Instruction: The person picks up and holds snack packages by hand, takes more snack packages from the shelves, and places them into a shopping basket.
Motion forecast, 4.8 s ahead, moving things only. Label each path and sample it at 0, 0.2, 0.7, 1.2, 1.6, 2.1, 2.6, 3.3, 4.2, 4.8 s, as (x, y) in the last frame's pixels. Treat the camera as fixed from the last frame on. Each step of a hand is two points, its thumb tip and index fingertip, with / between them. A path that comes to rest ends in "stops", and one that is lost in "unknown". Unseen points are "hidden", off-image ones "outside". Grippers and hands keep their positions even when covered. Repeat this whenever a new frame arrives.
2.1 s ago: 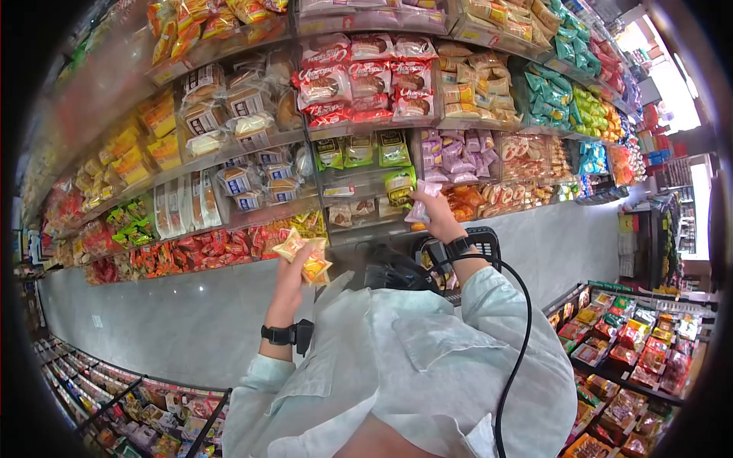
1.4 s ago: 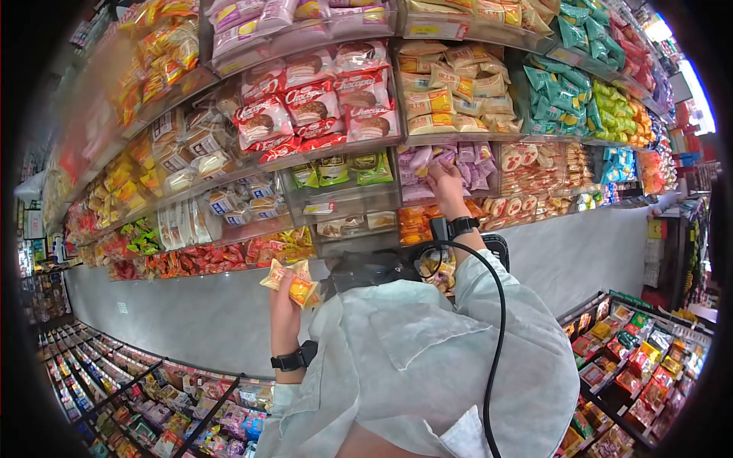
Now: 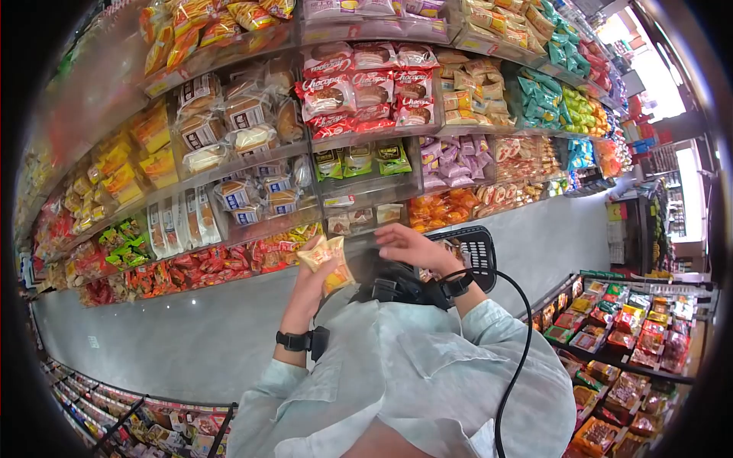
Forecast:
cream and yellow snack packet: (332, 262) (358, 246) (454, 232) (494, 221) (489, 220) (458, 251) (459, 312) (488, 348) (467, 281) (416, 297)
cream and yellow snack packet: (315, 259) (349, 248) (446, 217) (486, 208) (482, 206) (451, 235) (455, 296) (488, 335) hidden hidden
left hand: (332, 260)/(322, 239) (371, 259)/(357, 220) (426, 239)/(429, 182) (626, 173)/(634, 126) (601, 169)/(605, 131) (568, 167)/(573, 126) (523, 169)/(529, 126) (462, 337)/(466, 311) (475, 292)/(465, 274) (425, 301)/(411, 293)
right hand: (383, 254)/(378, 234) (374, 288)/(379, 229) (434, 259)/(448, 204) (485, 242)/(487, 203) (479, 240)/(483, 198) (439, 267)/(462, 228) (433, 324)/(451, 297) (471, 358)/(493, 329) (503, 314)/(504, 304) (441, 263)/(451, 246)

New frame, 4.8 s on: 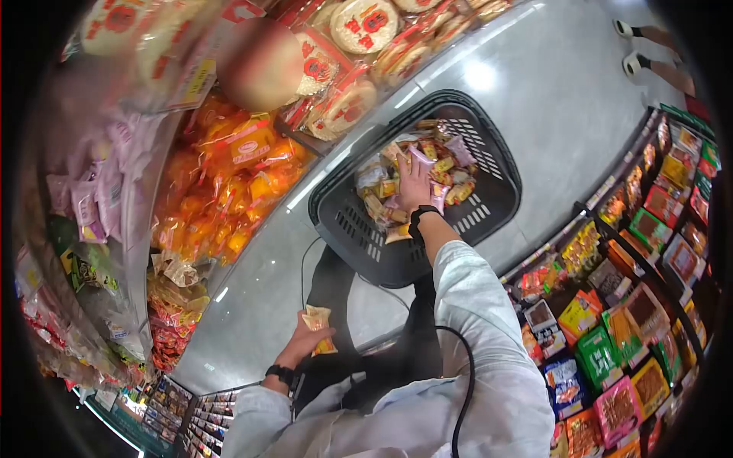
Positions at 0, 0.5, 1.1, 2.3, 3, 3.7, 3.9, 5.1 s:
cream and yellow snack packet: (320, 325) (318, 319) (258, 331) (158, 402) (143, 382) (141, 392) (134, 389) (118, 392)
bunch of cream and yellow snack packets: hidden hidden (384, 386) (146, 440) hidden hidden hidden hidden
left hand: (334, 329)/(316, 315) (332, 326)/(314, 310) (266, 331)/(269, 322) (161, 410)/(156, 392) (141, 387)/(139, 370) (136, 394)/(136, 378) (127, 390)/(128, 373) (119, 399)/(114, 381)
right hand: (397, 193)/(402, 155) (395, 184)/(408, 162) (373, 396)/(377, 359) (147, 443)/(130, 426) unknown

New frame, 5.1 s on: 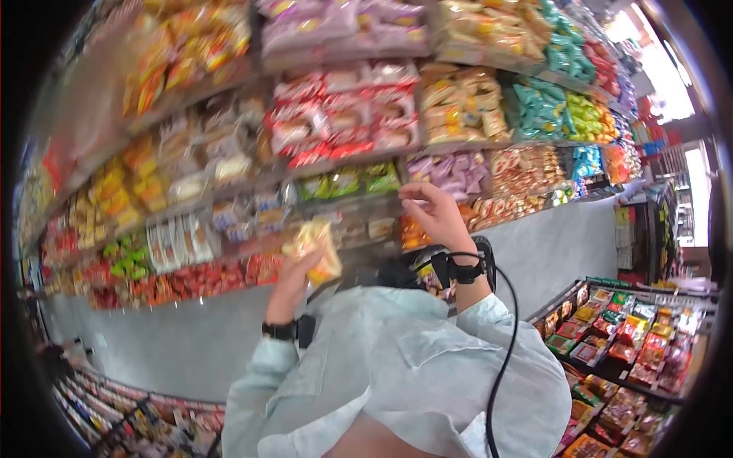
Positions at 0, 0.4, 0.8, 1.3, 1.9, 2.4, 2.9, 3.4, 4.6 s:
cream and yellow snack packet: (320, 250) (348, 242) (380, 216) (470, 130) hidden hidden hidden hidden hidden
cream and yellow snack packet: hidden (324, 265) (355, 250) (405, 229) (397, 242) (348, 262) (368, 272) (477, 156) (471, 126)
left hand: (317, 255)/(318, 239) (335, 269)/(336, 227) (370, 253)/(359, 207) (423, 230)/(400, 193) (415, 241)/(403, 220) (356, 254)/(354, 243) (372, 264)/(369, 239) (361, 273)/(362, 267) (335, 268)/(341, 264)
right hand: (406, 205)/(403, 192) (358, 260)/(362, 222) (396, 231)/(394, 201) (480, 145)/(481, 138) (506, 142)/(504, 138) (385, 263)/(380, 247) (380, 288)/(380, 255) (485, 163)/(487, 163) (459, 140)/(467, 124)

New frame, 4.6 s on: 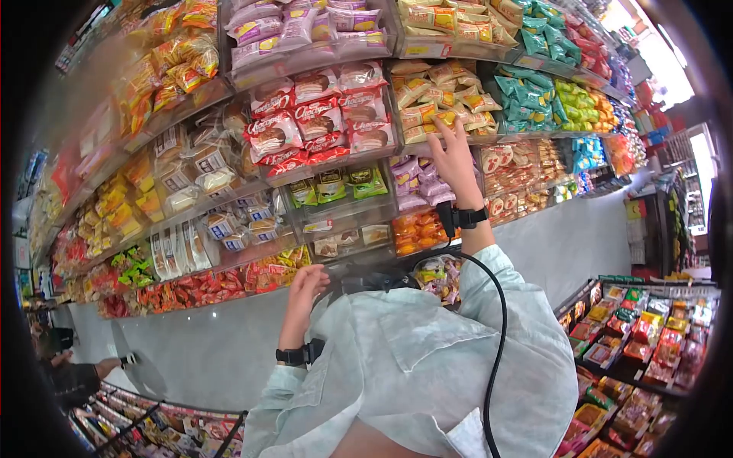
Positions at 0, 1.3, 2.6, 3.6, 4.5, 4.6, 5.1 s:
green snack packet: hidden hidden hidden (457, 236) (355, 261) (368, 265) (390, 286)
white and blue wrapped cake: hidden (456, 263) (455, 262) (444, 256) (351, 293) (360, 295) (371, 310)
bright yellow cake packet: hidden hidden hidden (427, 238) (417, 276) (416, 281) (409, 305)
left hand: (315, 271)/(322, 268) (344, 282)/(345, 284) (380, 307)/(375, 306) (371, 285)/(368, 261) (349, 321)/(333, 267) (362, 322)/(345, 270) (373, 330)/(362, 297)
right hand: (433, 137)/(440, 119) (436, 313)/(434, 312) (444, 262)/(451, 269) (448, 272)/(462, 244) (360, 309)/(369, 266) (370, 312)/(378, 269) (404, 300)/(395, 278)

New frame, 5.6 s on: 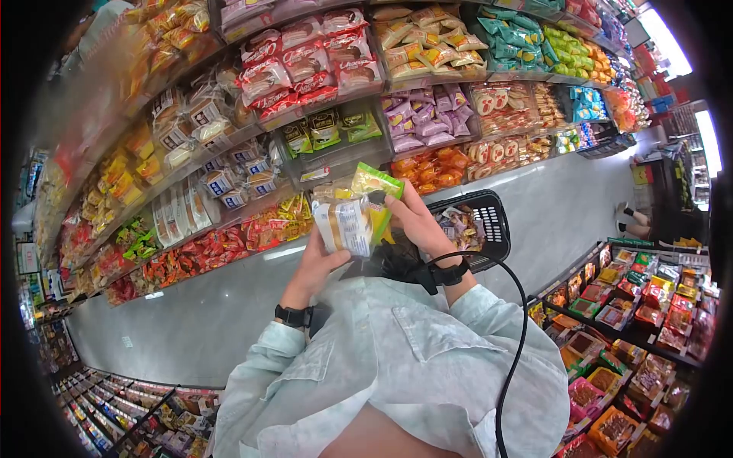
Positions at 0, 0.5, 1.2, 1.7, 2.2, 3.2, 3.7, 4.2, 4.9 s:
green snack packet: (376, 195) (356, 176) (372, 134) (351, 130) (360, 123) stops
white and blue wrapped cake: (342, 226) (303, 228) (275, 215) (278, 218) (270, 217) (312, 223) (282, 215) (246, 176) (254, 171)
bright yellow cake packet: (344, 197) (328, 225) (296, 196) (296, 196) (288, 196) (345, 212) (385, 201) (396, 196) (372, 198)
left hand: (349, 253)/(337, 213) (301, 255)/(304, 225) (290, 231)/(276, 212) (294, 226)/(281, 213) (276, 231)/(271, 213) (312, 242)/(311, 221) (292, 234)/(271, 217) (247, 187)/(245, 166) (251, 187)/(237, 178)
right hand: (386, 200)/(381, 189) (367, 170)/(365, 162) (369, 134)/(373, 124) (348, 143)/(348, 118) (331, 163)/(328, 152) (343, 227)/(352, 215) (398, 210)/(401, 201) (399, 207)/(403, 196) (372, 210)/(376, 198)

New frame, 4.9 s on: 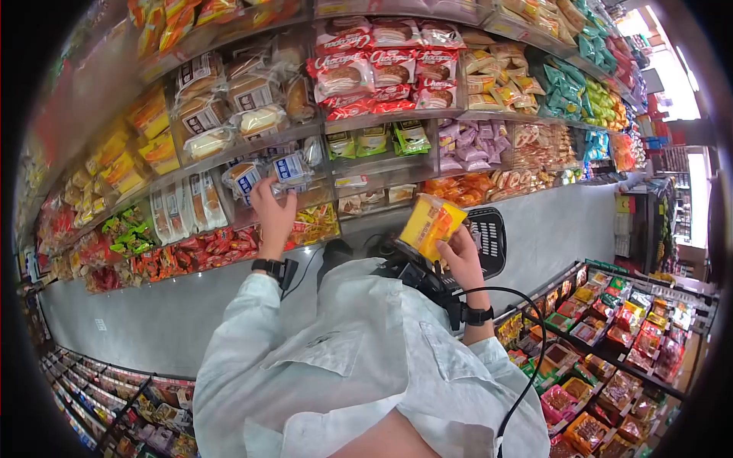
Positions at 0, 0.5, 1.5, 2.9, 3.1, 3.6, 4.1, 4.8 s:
bright yellow cake packet: (431, 226) (434, 227) (99, 182) (153, 154) (157, 156) (157, 156) hidden hidden
left hand: (292, 193)/(275, 180) (431, 251)/(419, 228) (103, 202)/(93, 195) (145, 166)/(129, 154) (143, 162)/(129, 159) (243, 222)/(239, 216) (352, 301)/(350, 295) (371, 242)/(372, 237)
right hand: (439, 243)/(442, 230) (442, 242)/(442, 220) (389, 246)/(388, 236) (365, 265)/(367, 255) (373, 268)/(375, 259) (445, 283)/(444, 274) (454, 281)/(452, 274) (470, 263)/(467, 259)

